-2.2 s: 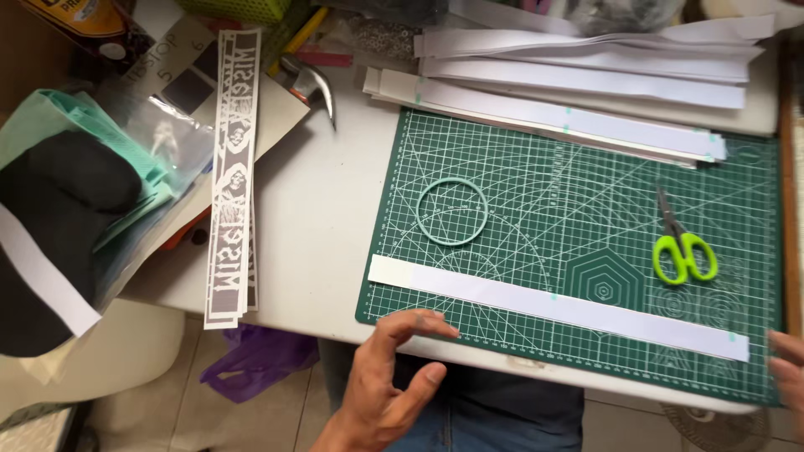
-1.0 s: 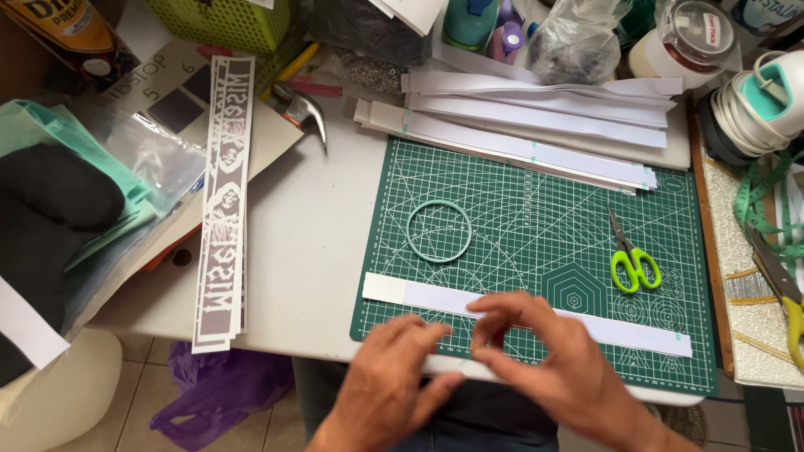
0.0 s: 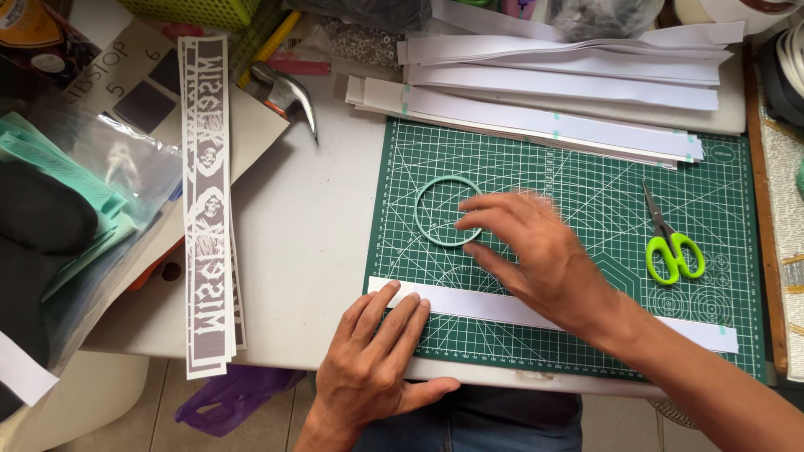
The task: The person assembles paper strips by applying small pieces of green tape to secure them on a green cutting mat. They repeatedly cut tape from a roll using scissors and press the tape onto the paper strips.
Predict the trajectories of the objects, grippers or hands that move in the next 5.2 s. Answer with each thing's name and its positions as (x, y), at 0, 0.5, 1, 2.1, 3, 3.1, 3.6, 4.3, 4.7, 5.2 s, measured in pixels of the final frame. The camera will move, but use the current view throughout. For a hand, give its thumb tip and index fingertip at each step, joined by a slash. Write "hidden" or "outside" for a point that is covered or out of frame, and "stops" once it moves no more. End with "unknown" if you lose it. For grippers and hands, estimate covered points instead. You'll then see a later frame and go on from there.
left hand: (463, 384)/(419, 306) (446, 390)/(406, 317) (438, 394)/(401, 326) (435, 400)/(397, 334) (429, 401)/(393, 336) (428, 401)/(391, 337) (424, 402)/(388, 339) (422, 405)/(386, 345) (421, 409)/(385, 348) (418, 415)/(382, 353)
right hand: (466, 257)/(463, 229) (424, 254)/(423, 234) (396, 291)/(393, 256) (392, 301)/(391, 274) (388, 312)/(395, 291) (386, 312)/(394, 289) (383, 316)/(394, 293) (376, 326)/(391, 299) (374, 331)/(388, 299) (413, 349)/(414, 321)

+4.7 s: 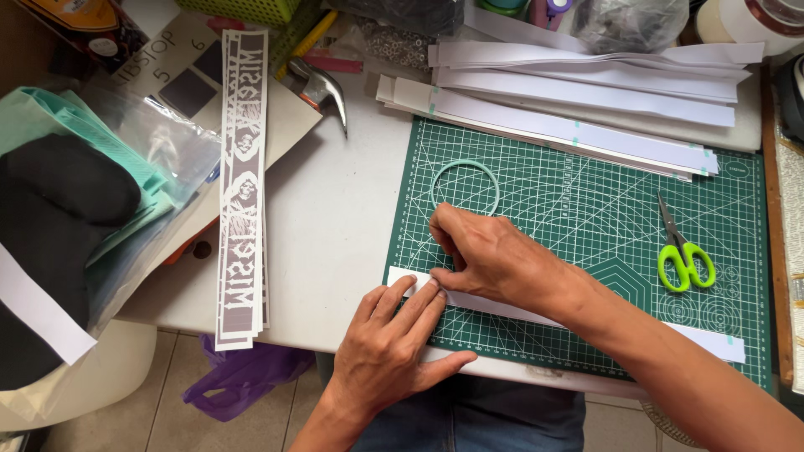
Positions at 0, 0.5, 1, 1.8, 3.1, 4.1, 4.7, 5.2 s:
left hand: (470, 358)/(435, 299) (468, 363)/(435, 301) (468, 353)/(436, 295) (446, 353)/(425, 306) outside/(457, 430) (372, 298)/(388, 194) (480, 351)/(491, 310) (564, 413)/(574, 376)
right hand: (430, 278)/(447, 246) (469, 295)/(473, 266) (502, 340)/(512, 307) (506, 353)/(525, 318) outside outside outside outside

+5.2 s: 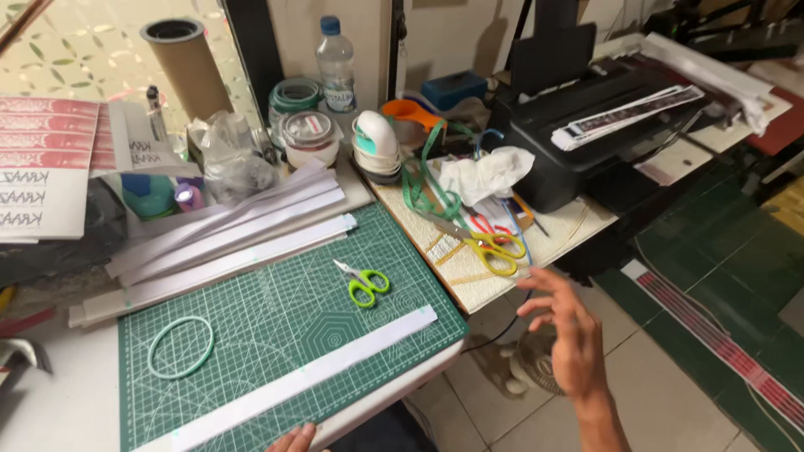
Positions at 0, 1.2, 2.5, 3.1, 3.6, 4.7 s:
green tape roll: (181, 348) (181, 348) (195, 332) (319, 406) outside outside
left hand: (344, 422)/(322, 385) (323, 444)/(298, 412) (209, 347)/(207, 356) outside outside outside
right hand: (562, 303)/(535, 271) (465, 247)/(459, 250) (462, 253)/(455, 257) (431, 356)/(415, 354) outside outside

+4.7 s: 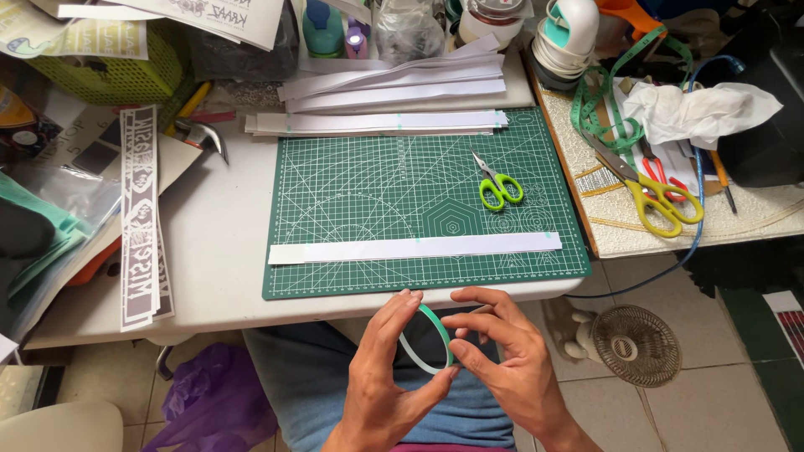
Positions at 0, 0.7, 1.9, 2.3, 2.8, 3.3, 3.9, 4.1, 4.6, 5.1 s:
green tape roll: (425, 338) (442, 368) (443, 405) (429, 400) (398, 382) (383, 402) (391, 411) stops
small green-handled scissors: (496, 183) (496, 183) (496, 183) (496, 183) (486, 185) (498, 338) (472, 359) (469, 359) (464, 363) (469, 353)
left hand: (450, 369)/(414, 299) (460, 408)/(440, 321) (454, 412)/(454, 344) (433, 411)/(438, 341) (405, 401)/(400, 318) (378, 425)/(388, 318) (389, 439)/(400, 329) (389, 440)/(402, 331) (388, 439)/(401, 332) (381, 438)/(395, 328)
right hand: (452, 348)/(446, 322) (451, 336)/(455, 324) (460, 352)/(457, 329) (490, 237)/(492, 227) (492, 197)/(489, 180) (500, 374)/(457, 320) (483, 415)/(446, 354) (479, 416)/(444, 355) (471, 417)/(441, 368) (470, 396)/(440, 354)

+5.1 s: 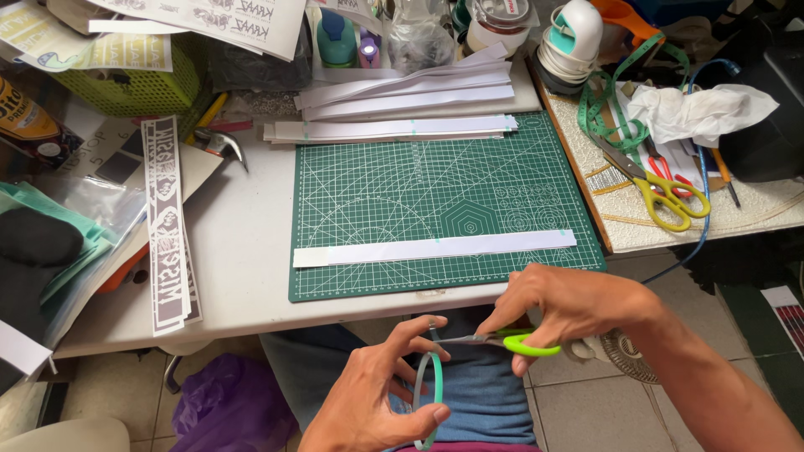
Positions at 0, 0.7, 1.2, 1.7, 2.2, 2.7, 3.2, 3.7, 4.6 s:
green tape roll: (428, 399) (413, 338) (379, 188) stops
small green-handled scissors: (502, 340) (482, 180) stops
left hand: (437, 415)/(437, 315) (436, 352)/(403, 252) (407, 201)/(391, 126) (463, 275)/(462, 201) (452, 266)/(463, 206) (414, 225)/(413, 211) (421, 217)/(420, 212) (421, 207)/(416, 199) (426, 209)/(420, 205)
right hand: (516, 374)/(482, 338) (486, 184)/(492, 179) (495, 205)/(496, 195) (473, 225)/(472, 221) (468, 231)/(483, 226) (488, 264)/(491, 263) (469, 253)/(469, 256) stops

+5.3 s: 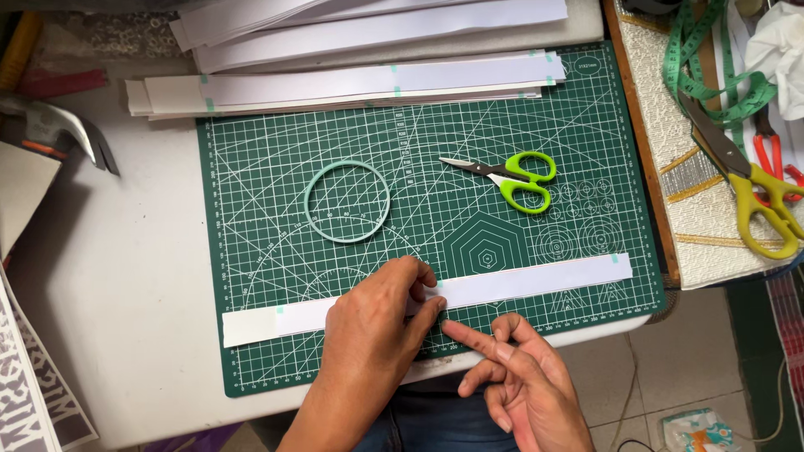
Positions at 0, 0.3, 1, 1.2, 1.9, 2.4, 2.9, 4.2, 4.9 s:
left hand: (441, 299)/(425, 288) (442, 299)/(428, 286) (429, 302)/(424, 284) (426, 301)/(421, 285) (425, 300)/(416, 288) (425, 302)/(414, 290) (424, 305)/(415, 292) (424, 363)/(427, 346) (380, 357)/(382, 311)
right hand: (502, 341)/(500, 342) (514, 351)/(503, 329) (452, 316)/(456, 302) (450, 317)/(456, 303) (448, 318)/(471, 317) (444, 319)/(460, 312) (445, 321)/(461, 313) (547, 347)/(555, 330) (619, 252)/(621, 222)

